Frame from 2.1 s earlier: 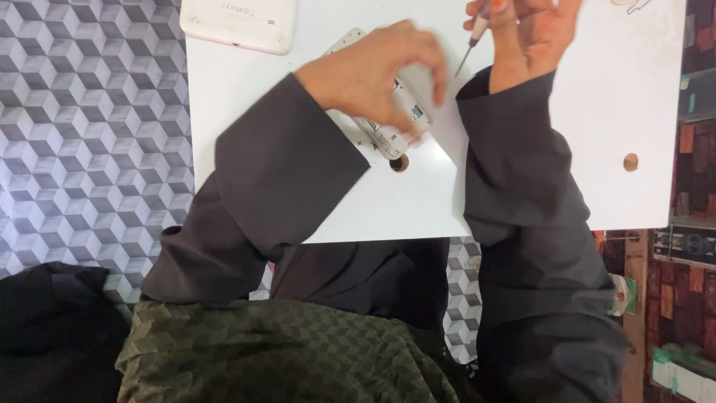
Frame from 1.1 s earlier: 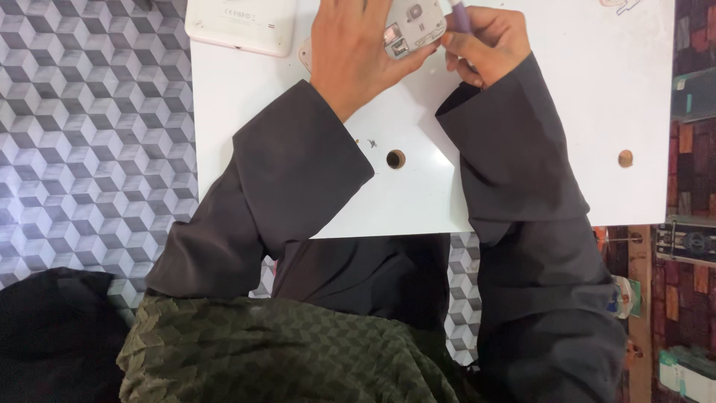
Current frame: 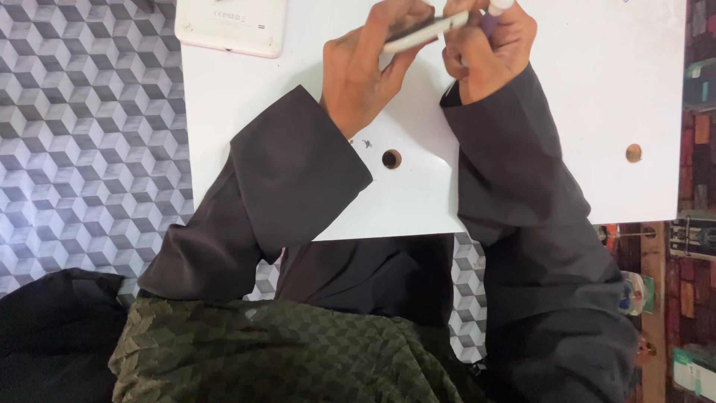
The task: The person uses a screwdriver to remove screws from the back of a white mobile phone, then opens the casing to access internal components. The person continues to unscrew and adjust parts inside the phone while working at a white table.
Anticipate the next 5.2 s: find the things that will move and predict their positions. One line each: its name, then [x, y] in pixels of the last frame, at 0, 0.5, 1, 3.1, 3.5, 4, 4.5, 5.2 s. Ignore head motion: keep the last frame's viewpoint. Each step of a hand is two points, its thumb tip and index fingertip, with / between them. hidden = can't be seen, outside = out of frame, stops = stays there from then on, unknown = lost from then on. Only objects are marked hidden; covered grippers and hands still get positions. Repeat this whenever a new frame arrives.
white mobile phone with back cover off: [420, 31] [377, 18] [374, 21] [368, 31] [371, 35] stops
purple and white screwdriver: [492, 16] [506, 44] [490, 48] [422, 50] [405, 47] [409, 42] [414, 50] [435, 50]
left hand: [423, 38]/[414, 8] [402, 15]/outside [399, 7]/outside [390, 1]/outside unknown
right hand: [461, 25]/[453, 21] [512, 53]/[492, 26] [482, 41]/[477, 8] [406, 38]/[406, 14] [409, 35]/[393, 15] [401, 43]/[395, 34] [410, 55]/[403, 51] [428, 60]/[430, 66]

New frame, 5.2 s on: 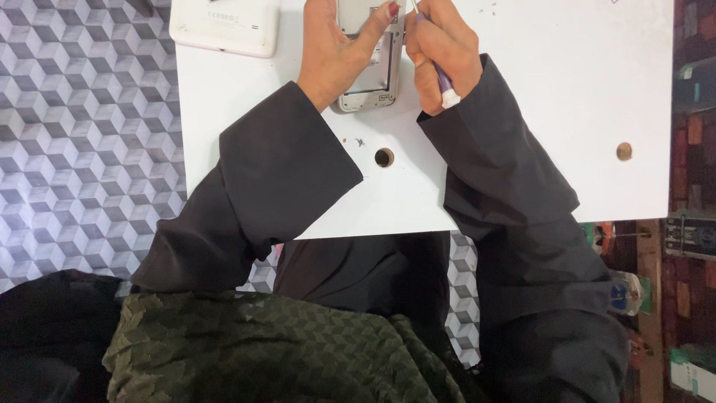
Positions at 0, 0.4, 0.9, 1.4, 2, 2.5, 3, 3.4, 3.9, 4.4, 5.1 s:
white mobile phone with back cover off: [369, 39] [368, 39] [374, 40] [371, 42] [383, 59] [385, 60] [374, 57] [374, 55] [372, 48] [393, 48] [378, 53]
purple and white screwdriver: [431, 50] [430, 50] [441, 46] [437, 48] [456, 66] [423, 80] [404, 54] [406, 55] [413, 48] outside [502, 6]
left hand: [393, 11]/outside [394, 10]/outside [398, 13]/outside [399, 11]/outside [404, 35]/outside [408, 43]/outside [387, 36]/outside [369, 29]/[356, 6] [394, 17]/outside [419, 35]/outside [407, 10]/outside
right hand: [423, 60]/[426, 66] [424, 56]/[420, 56] [427, 45]/[430, 52] [427, 54]/[428, 58] [447, 81]/[442, 83] [415, 97]/[409, 85] [390, 69]/[396, 69] [388, 64]/[395, 64] [407, 55]/[406, 58] outside [432, 12]/[469, 18]

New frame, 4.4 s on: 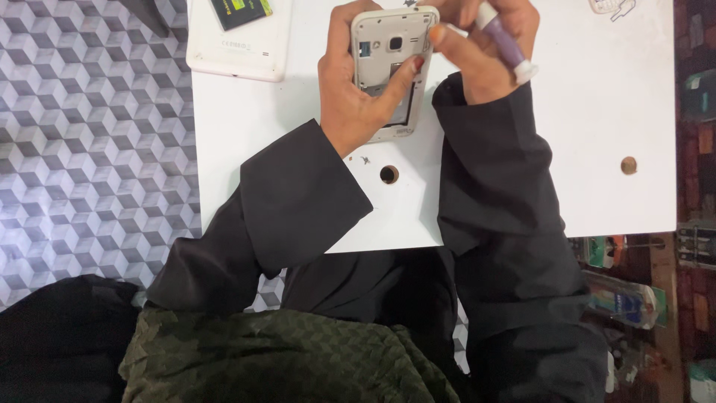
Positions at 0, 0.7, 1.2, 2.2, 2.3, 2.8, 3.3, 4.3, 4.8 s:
white mobile phone with back cover off: [388, 74] [374, 79] [373, 85] [371, 83] [372, 83] [372, 80] [388, 68] [347, 107] [351, 110]
purple and white screwdriver: [492, 25] [491, 35] [486, 41] [486, 38] [486, 38] [483, 34] [486, 29] [448, 51] [433, 33]
left hand: [414, 60]/[380, 21] [401, 38]/[379, 15] [401, 58]/[382, 33] [403, 54]/[382, 30] [403, 58]/[383, 31] [390, 47]/[382, 23] [409, 50]/[391, 23] [376, 82]/[378, 40] [377, 81]/[382, 68]
right hand: [442, 23]/[462, 18] [424, 40]/[459, 46] [418, 48]/[457, 57] [424, 49]/[459, 60] [423, 50]/[459, 61] [418, 44]/[459, 43] [425, 32]/[458, 35] [430, 13]/[434, 16] [402, 23]/[423, 22]

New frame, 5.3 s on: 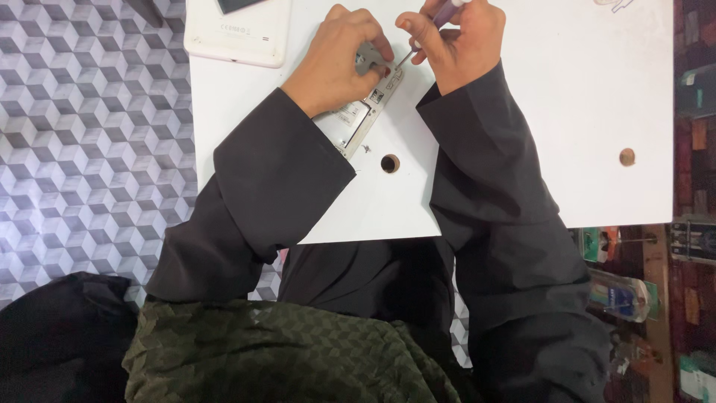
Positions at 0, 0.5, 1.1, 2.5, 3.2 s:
purple and white screwdriver: [434, 25] [416, 20] [422, 23] [404, 33] [442, 19]
left hand: [379, 73]/[384, 62] [382, 74]/[385, 62] [381, 74]/[384, 63] [384, 73]/[386, 60] [394, 68]/[390, 66]
right hand: [401, 14]/[422, 9] [414, 30]/[427, 5] [416, 18]/outside [396, 31]/[407, 12] outside/[491, 15]

